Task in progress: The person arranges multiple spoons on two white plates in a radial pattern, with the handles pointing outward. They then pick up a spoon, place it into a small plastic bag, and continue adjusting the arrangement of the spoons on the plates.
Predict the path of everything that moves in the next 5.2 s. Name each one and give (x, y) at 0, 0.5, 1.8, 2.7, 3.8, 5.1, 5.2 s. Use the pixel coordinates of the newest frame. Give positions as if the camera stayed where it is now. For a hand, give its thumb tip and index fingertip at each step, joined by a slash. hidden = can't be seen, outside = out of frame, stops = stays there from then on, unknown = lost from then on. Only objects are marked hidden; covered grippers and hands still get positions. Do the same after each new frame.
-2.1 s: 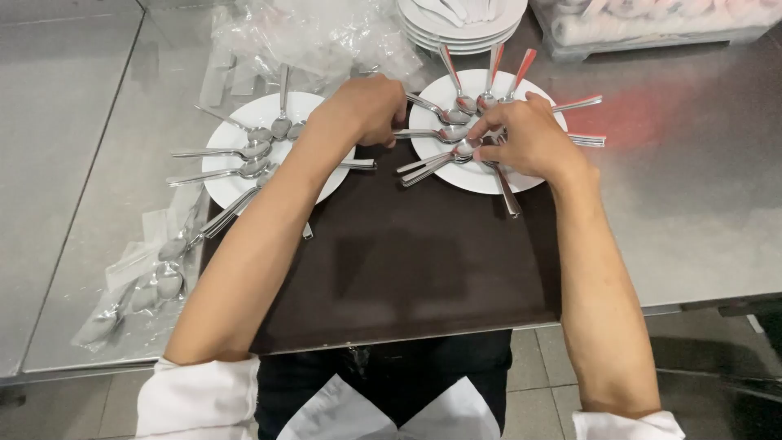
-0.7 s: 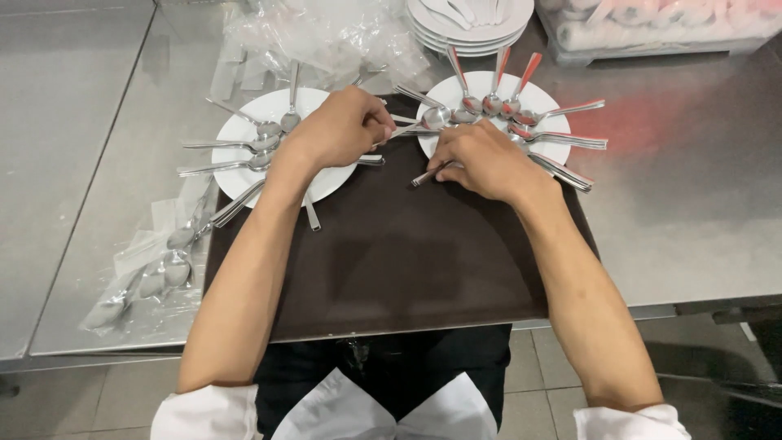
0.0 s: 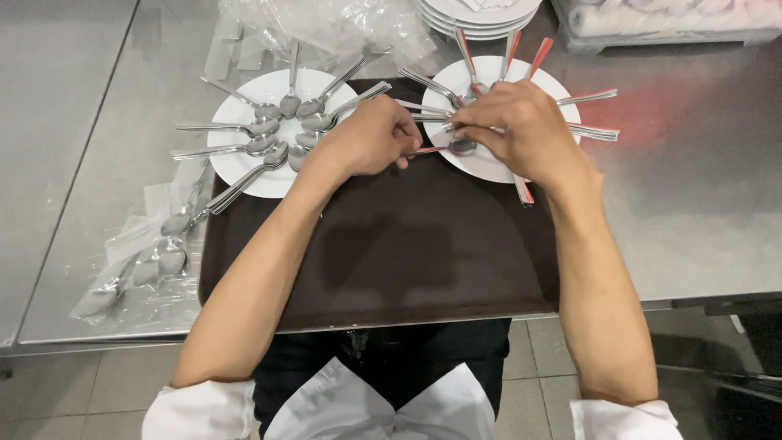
metal spoon: (428, 117) (428, 117) (428, 117) (451, 117) (445, 117) (439, 119) (439, 119)
left hand: (411, 148)/(416, 149) (406, 138)/(422, 138) (421, 171)/(416, 167) (435, 118)/(430, 103) (415, 118)/(416, 110) (399, 64)/(407, 65) (412, 73)/(407, 66)
right hand: (458, 134)/(450, 124) (439, 151)/(440, 147) (496, 140)/(483, 132) (495, 128)/(486, 120) (490, 130)/(484, 117) (504, 113)/(481, 106) (526, 102)/(500, 92)

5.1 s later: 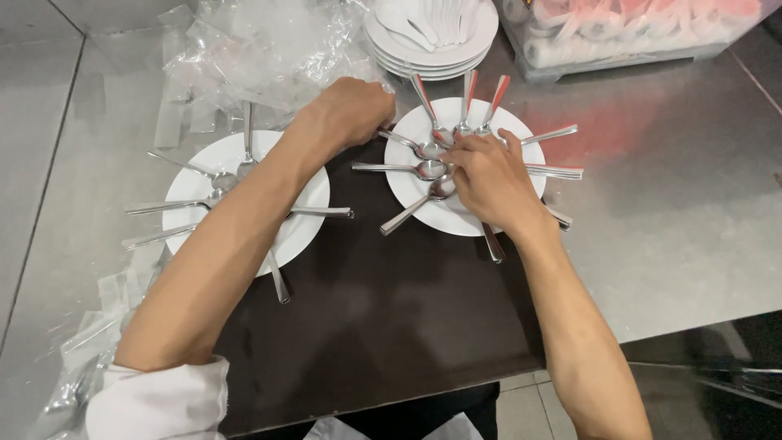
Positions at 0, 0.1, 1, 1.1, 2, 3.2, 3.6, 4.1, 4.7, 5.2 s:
left hand: (354, 121)/(362, 124) (369, 128)/(362, 124) (422, 100)/(426, 112) (420, 98)/(423, 110) (471, 80)/(470, 75) (513, 87)/(495, 86) (509, 90)/(505, 85) (509, 89)/(504, 89) (487, 146)/(495, 146) (480, 139)/(488, 146)
right hand: (465, 169)/(442, 160) (485, 158)/(459, 146) (515, 146)/(497, 136) (514, 147)/(498, 135) (514, 149)/(493, 134) (546, 147)/(530, 134) (544, 148)/(528, 134) (562, 141)/(546, 127) (577, 147)/(575, 147) (583, 122)/(576, 117)

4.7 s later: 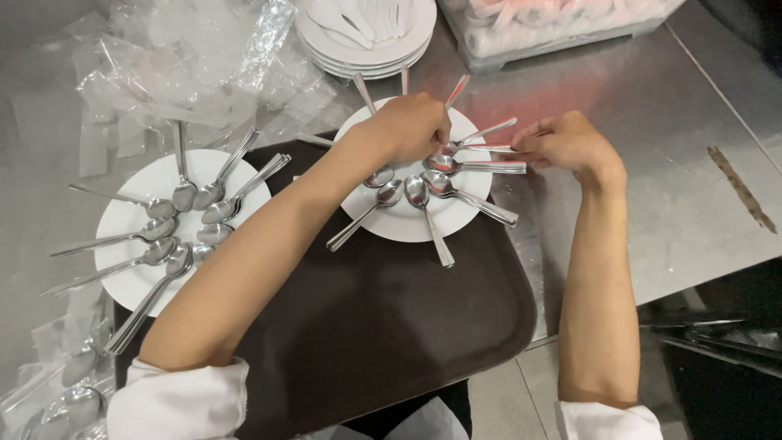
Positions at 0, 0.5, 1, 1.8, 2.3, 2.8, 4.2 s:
left hand: (433, 149)/(442, 148) (426, 141)/(435, 148) (421, 143)/(433, 148) (409, 131)/(415, 129) (424, 247)/(436, 246) (434, 249)/(435, 257) (437, 267)/(458, 267)
right hand: (520, 144)/(520, 142) (525, 119)/(517, 114) (514, 114)/(509, 110) (521, 127)/(526, 115) (484, 224)/(484, 201) (489, 224)/(489, 210) (515, 179)/(514, 174)

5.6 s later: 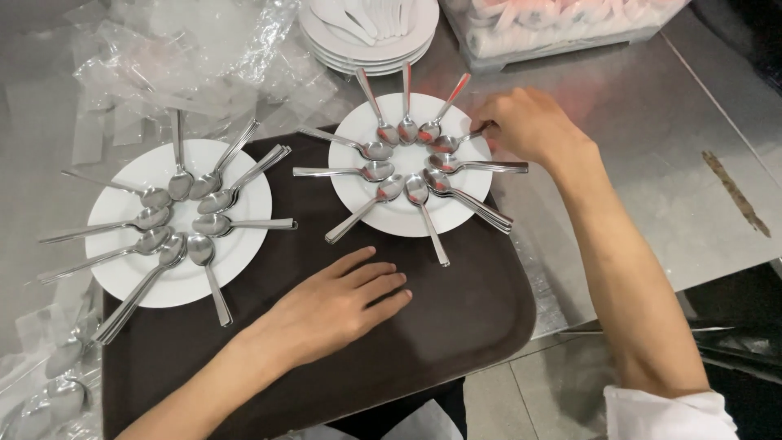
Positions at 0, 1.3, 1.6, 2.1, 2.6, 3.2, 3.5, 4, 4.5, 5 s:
metal spoon: hidden hidden hidden hidden hidden hidden hidden (38, 343) (24, 321) (234, 219)
clear plastic spoon sleeve: hidden hidden hidden hidden hidden hidden hidden (35, 341) (33, 317) (248, 223)
left hand: (372, 302)/(401, 295) (337, 235)/(335, 222) (332, 229)/(332, 221) (334, 233)/(333, 216) (319, 225)/(302, 184) (138, 329)/(80, 303) (36, 362)/outside (24, 376)/(18, 364) outside (202, 210)/(187, 203)
right hand: (496, 128)/(479, 133) (521, 126)/(479, 113) (531, 129)/(485, 115) (532, 125)/(494, 110) (479, 144)/(443, 138) (312, 245)/(283, 240) (228, 292)/(200, 299) (225, 283)/(201, 299) (174, 308)/(177, 267) (279, 216)/(275, 199)

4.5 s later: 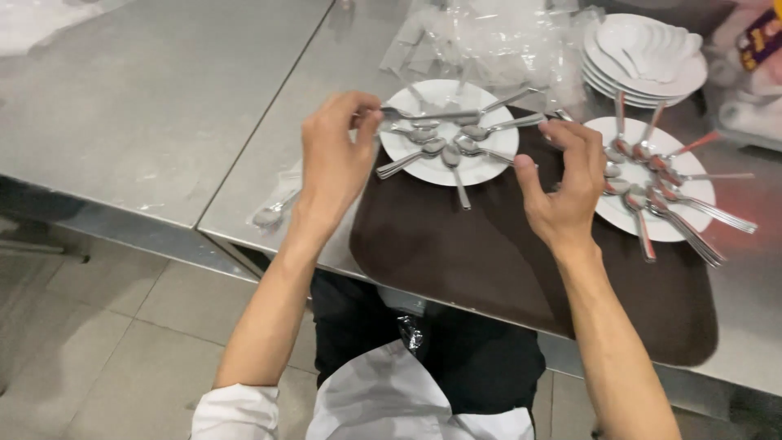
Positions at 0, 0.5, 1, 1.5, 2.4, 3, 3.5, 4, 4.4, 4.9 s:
metal spoon: (428, 116) (588, 116) (540, 115) (508, 93) (476, 108) (492, 127) (481, 120) (476, 120) (516, 116) (559, 107)
clear plastic spoon sleeve: (434, 116) (595, 124) (562, 126) (566, 132) hidden hidden hidden hidden hidden hidden
left hand: (377, 115)/(379, 105) (595, 95)/(577, 89) (534, 83)/(524, 91) (508, 61)/(500, 64) (444, 28)/(468, 51) (486, 40)/(491, 76) (465, 35)/(468, 67) (443, 27)/(456, 63) (509, 12)/(508, 55) outside/(583, 25)
right hand: (519, 152)/(540, 127) (609, 132)/(618, 118) (595, 140)/(595, 141) (567, 146)/(579, 149) (535, 152)/(522, 150) (500, 183)/(499, 162) (515, 167)/(500, 163) (501, 175)/(502, 174) (517, 169)/(506, 160) (534, 163)/(517, 155)

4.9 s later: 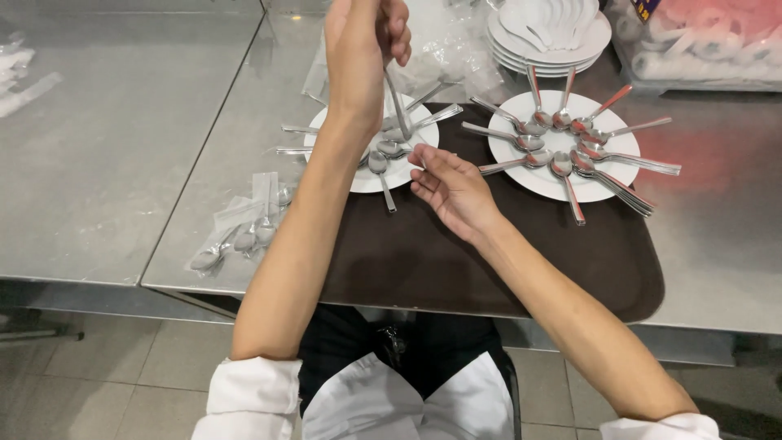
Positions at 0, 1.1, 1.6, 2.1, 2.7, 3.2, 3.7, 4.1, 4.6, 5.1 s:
metal spoon: (395, 100) (419, 127) (422, 125) (396, 138) (368, 162) (365, 174) (367, 176) (366, 174) (366, 176) (357, 175)
right hand: (428, 154)/(417, 149) (449, 147)/(437, 137) (425, 153)/(421, 136) (389, 183)/(393, 151) (374, 205)/(376, 180) (372, 209)/(374, 188) (370, 211)/(373, 190) (370, 209)/(372, 189) (369, 215)/(371, 193) (368, 203)/(370, 187)

